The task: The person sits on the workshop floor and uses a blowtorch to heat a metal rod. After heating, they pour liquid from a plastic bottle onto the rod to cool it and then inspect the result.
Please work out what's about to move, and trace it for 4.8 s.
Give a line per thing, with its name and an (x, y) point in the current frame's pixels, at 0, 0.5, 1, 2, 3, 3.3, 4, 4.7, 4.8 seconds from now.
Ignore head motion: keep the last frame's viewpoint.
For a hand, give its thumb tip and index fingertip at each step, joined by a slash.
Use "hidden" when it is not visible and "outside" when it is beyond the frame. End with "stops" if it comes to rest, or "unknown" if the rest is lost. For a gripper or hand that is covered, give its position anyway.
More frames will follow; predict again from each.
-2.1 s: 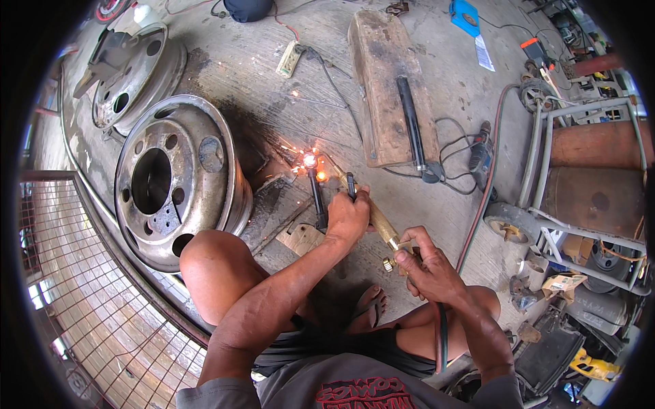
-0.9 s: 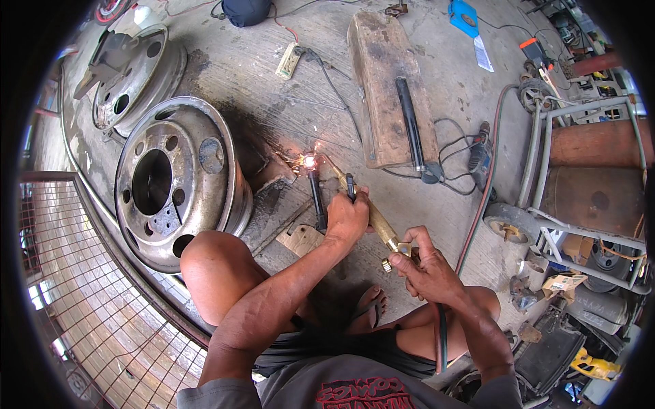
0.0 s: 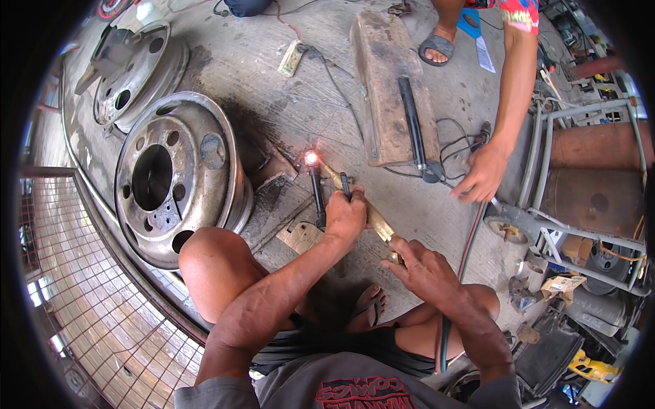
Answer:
brass blowtorch: (368, 212) (356, 216) (357, 215) (356, 215) (356, 214) (355, 213) (490, 199) (436, 245) (435, 243)
small flat black piece: (346, 186) (323, 201) (324, 199) (324, 198) (324, 198) (325, 199) (392, 227) (399, 351) (390, 353)
left hand: (364, 184)/(363, 198) (347, 194)/(350, 205) (348, 193)/(351, 200) (350, 192)/(352, 200) (350, 192)/(352, 201) (349, 192)/(352, 203) (424, 221)/(418, 218) (403, 341)/(422, 307) (387, 345)/(412, 312)
right hand: (387, 269)/(395, 244) (389, 273)/(381, 256) (389, 271)/(384, 257) (388, 272)/(382, 254) (388, 272)/(382, 254) (388, 273)/(380, 253) (503, 271)/(513, 237) (430, 294)/(432, 283) (431, 290)/(433, 280)

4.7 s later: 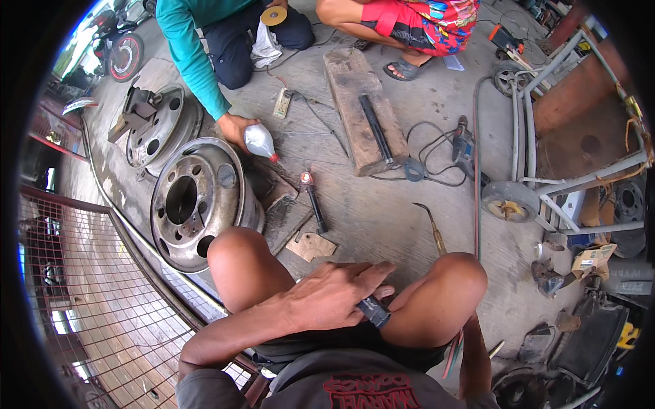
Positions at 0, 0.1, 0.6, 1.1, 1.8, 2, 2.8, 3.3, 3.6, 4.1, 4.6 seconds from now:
brass blowtorch: (439, 241) (439, 239) (437, 234) (425, 250) stops
plastic bottle with red cap: (259, 141) (259, 141) (259, 141) (259, 141) (259, 141) (264, 145) (276, 147) (316, 181) (355, 236) (341, 221) (341, 215)
small flat black piece: (374, 311) (366, 314) (390, 338) (419, 382) hidden hidden hidden (309, 206) (327, 229) (314, 215) (313, 209)
left hand: (376, 300)/(388, 263) (363, 307)/(380, 270) (381, 327)/(407, 292) (395, 353)/(403, 340) (354, 309)/(345, 311) (342, 303)/(331, 305) (309, 231)/(313, 220) (323, 199)/(322, 168) (331, 216)/(355, 232) (322, 203)/(340, 217) (321, 197)/(336, 213)
right hand: (442, 290)/(444, 280) (443, 286)/(444, 277) (447, 299)/(449, 294) (478, 175)/(488, 162) (259, 141)/(278, 115) (258, 157)/(272, 115) (291, 131)/(293, 135) (383, 160)/(356, 185) (341, 213)/(347, 212) (329, 199)/(332, 205) (329, 193)/(332, 206)

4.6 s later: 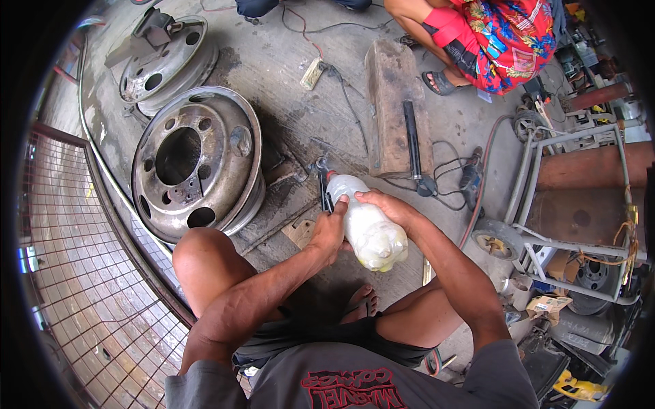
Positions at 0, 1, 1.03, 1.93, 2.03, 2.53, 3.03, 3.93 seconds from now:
right hand: (356, 194)/(349, 204) (355, 195)/(352, 196) (355, 196)/(352, 197) (356, 196)/(350, 200) (357, 195)/(350, 199) (361, 193)/(356, 193) stops

